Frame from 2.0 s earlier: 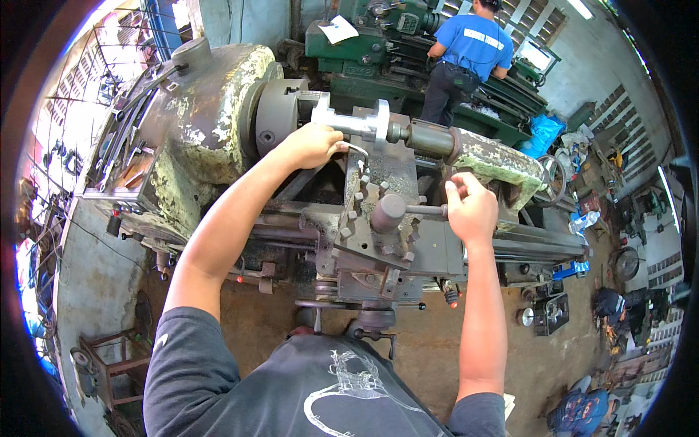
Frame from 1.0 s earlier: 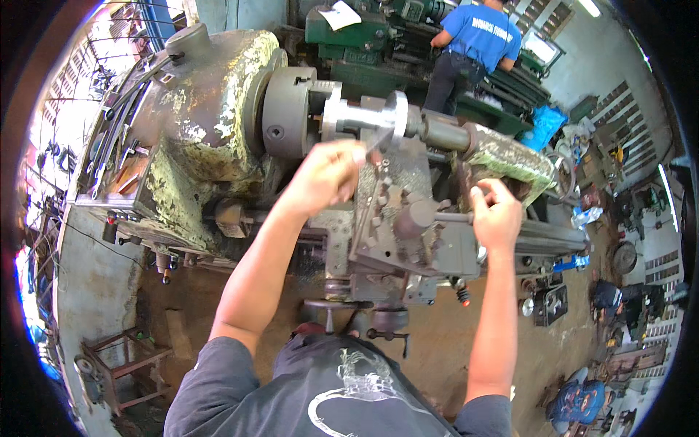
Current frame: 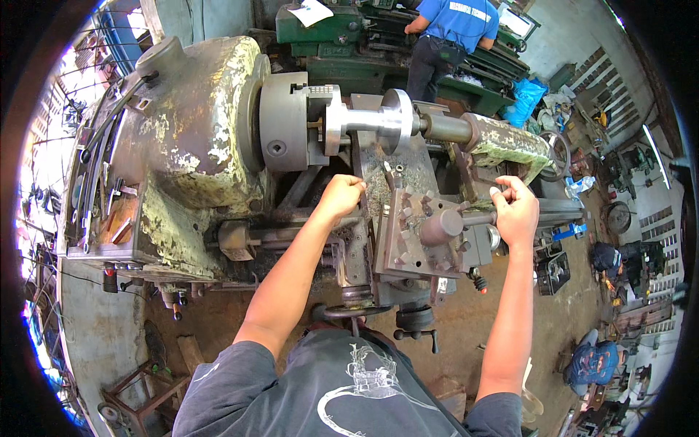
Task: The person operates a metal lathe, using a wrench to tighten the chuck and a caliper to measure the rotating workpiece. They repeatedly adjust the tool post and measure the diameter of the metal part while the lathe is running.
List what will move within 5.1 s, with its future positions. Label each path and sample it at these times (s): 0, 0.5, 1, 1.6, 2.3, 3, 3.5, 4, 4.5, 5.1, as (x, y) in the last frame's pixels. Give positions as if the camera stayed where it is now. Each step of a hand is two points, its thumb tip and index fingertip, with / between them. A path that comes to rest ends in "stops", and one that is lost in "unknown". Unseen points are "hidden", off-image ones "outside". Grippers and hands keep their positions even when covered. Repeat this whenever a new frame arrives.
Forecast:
L-shaped steel hex key: (362, 184) (364, 186) (370, 192) (372, 192) (360, 180) (366, 162) (359, 157) (358, 156) (358, 178) (368, 169)
left hand: (369, 185)/(373, 189) (365, 186)/(371, 190) (361, 199)/(365, 204) (363, 198)/(368, 198) (369, 186)/(373, 189) (377, 164)/(380, 167) (376, 163)/(378, 167) (378, 161)/(379, 167) (367, 189)/(368, 189) (360, 182)/(369, 179)

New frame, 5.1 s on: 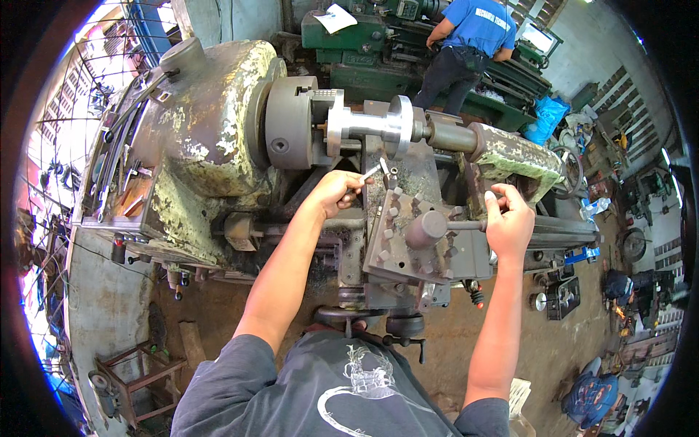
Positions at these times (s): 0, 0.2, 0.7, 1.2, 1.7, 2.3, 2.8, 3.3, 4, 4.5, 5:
L-shaped steel hex key: (370, 173) (371, 177) (362, 162) (350, 158) (324, 191) (108, 179) (133, 173) (127, 170) (290, 162) (343, 148) (369, 177)
small reddish cutting tool bit: (384, 166) (384, 166) (384, 166) (383, 163) (336, 215) hidden hidden hidden hidden hidden hidden
small red cutting tool bit with shiny tip: (133, 205) (133, 205) (133, 205) (133, 205) (133, 205) (133, 205) (133, 205) (137, 189) (348, 155) (371, 147) (389, 171)
left hand: (361, 184)/(371, 182) (362, 184)/(371, 182) (380, 174)/(375, 176) (378, 163)/(370, 167) (352, 200)/(354, 204) (116, 201)/(110, 208) (137, 201)/(135, 194) (134, 198)/(129, 195) (343, 177)/(320, 201) (377, 161)/(365, 165) (383, 189)/(387, 189)
right hand: (490, 193)/(494, 188) (489, 193)/(494, 189) (488, 194)/(493, 188) (488, 194)/(494, 189) (498, 192)/(501, 187) (499, 191)/(502, 186) (497, 192)/(502, 189) (496, 193)/(500, 189) (342, 167)/(341, 165) (374, 153)/(371, 155) (388, 163)/(394, 166)

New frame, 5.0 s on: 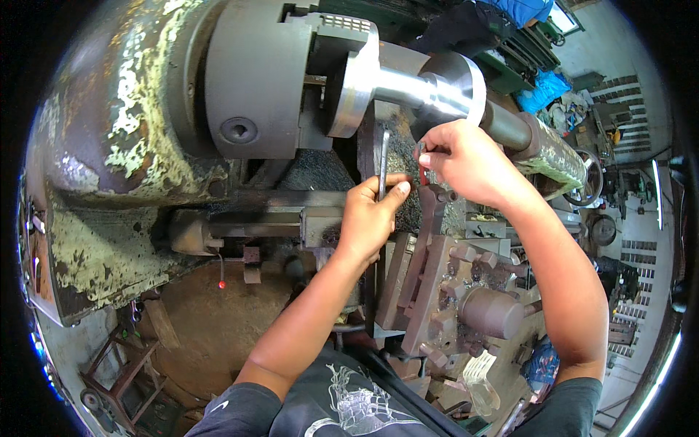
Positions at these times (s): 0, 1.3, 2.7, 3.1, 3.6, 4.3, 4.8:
L-shaped steel hex key: (383, 164) (382, 150) (380, 154) (381, 149) (424, 176) (463, 184) (490, 132)
small red cutting tool bit with shiny tip: (423, 167) (420, 167) (421, 176) (419, 174) (427, 177) (444, 185) (444, 185)
left hand: (405, 188)/(407, 185) (414, 173)/(419, 170) (411, 179)/(417, 178) (412, 177)/(416, 177) (421, 211)/(410, 224) (426, 136)/(431, 115) (441, 238)/(429, 87)
right hand: (425, 157)/(430, 161) (456, 159)/(461, 152) (446, 199)/(460, 198) (442, 202)/(460, 198) (457, 198)/(448, 188) (497, 187)/(471, 176) (481, 193)/(457, 184)

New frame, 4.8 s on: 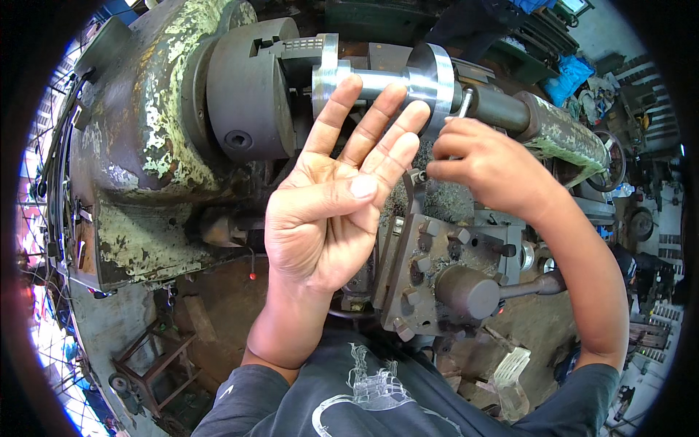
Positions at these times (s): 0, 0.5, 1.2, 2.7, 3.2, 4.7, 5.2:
L-shaped steel hex key: (462, 111) (438, 167) (471, 99) (443, 150) (441, 160) (440, 181) (456, 140)
left hand: (360, 202)/(359, 83) (370, 189)/(352, 120) (433, 171)/(427, 160) (435, 169)/(427, 156) (428, 174)/(422, 163) (431, 166)/(441, 153) (433, 136)/(437, 127)
right hand: (462, 174)/(434, 166) (475, 161)/(446, 150) (462, 164)/(444, 148) (473, 143)/(451, 138) (474, 158)/(468, 155) (460, 196)/(464, 188) (479, 148)/(470, 134)

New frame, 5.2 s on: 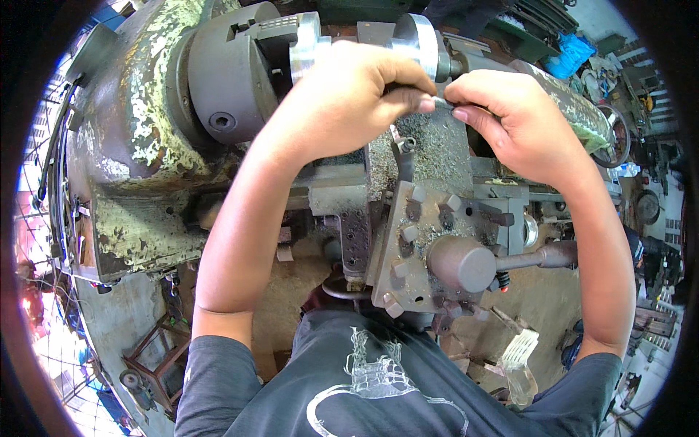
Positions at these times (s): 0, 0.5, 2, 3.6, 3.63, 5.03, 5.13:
L-shaped steel hex key: (441, 104) (429, 120) (455, 149) (433, 92) (434, 90) (457, 88) (457, 86)
left hand: (416, 101)/(420, 91) (416, 135)/(416, 122) (402, 150)/(428, 135) (405, 140)/(397, 128) (404, 139)/(395, 127) (448, 138)/(437, 100) (445, 129)/(435, 101)
right hand: (466, 111)/(456, 96) (465, 113)/(442, 106) (492, 169)/(486, 160) (472, 53)/(455, 46) (470, 52)/(453, 46) (453, 91)/(453, 94) (451, 88)/(450, 92)

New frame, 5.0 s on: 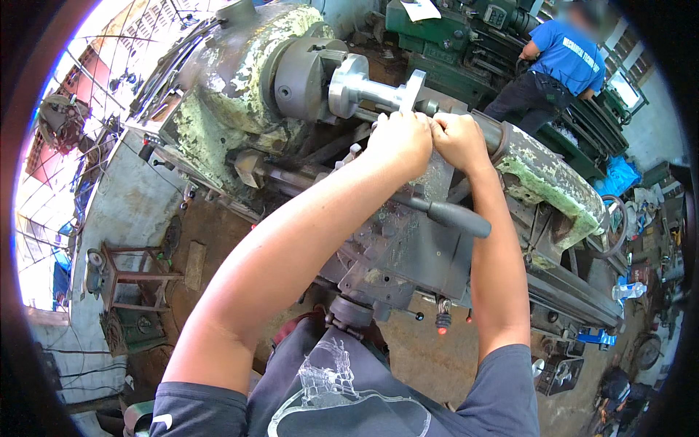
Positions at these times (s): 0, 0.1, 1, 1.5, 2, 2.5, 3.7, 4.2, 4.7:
L-shaped steel hex key: (430, 120) (432, 119) (412, 125) (412, 124) (419, 130) (419, 134) hidden hidden hidden
left hand: (411, 150)/(413, 125) (411, 144)/(412, 126) (387, 127)/(386, 125) (385, 127)/(389, 121) (386, 131)/(391, 126) (392, 134)/(396, 131) (420, 132)/(415, 129) (423, 148)/(424, 143) (424, 144)/(425, 142)
right hand: (426, 121)/(432, 129) (426, 119)/(432, 128) (431, 125)/(440, 137) (430, 123)/(437, 129) (449, 129)/(455, 135) (437, 133)/(446, 143) (426, 133)/(431, 139) (427, 139)/(438, 140) (430, 138)/(439, 138)

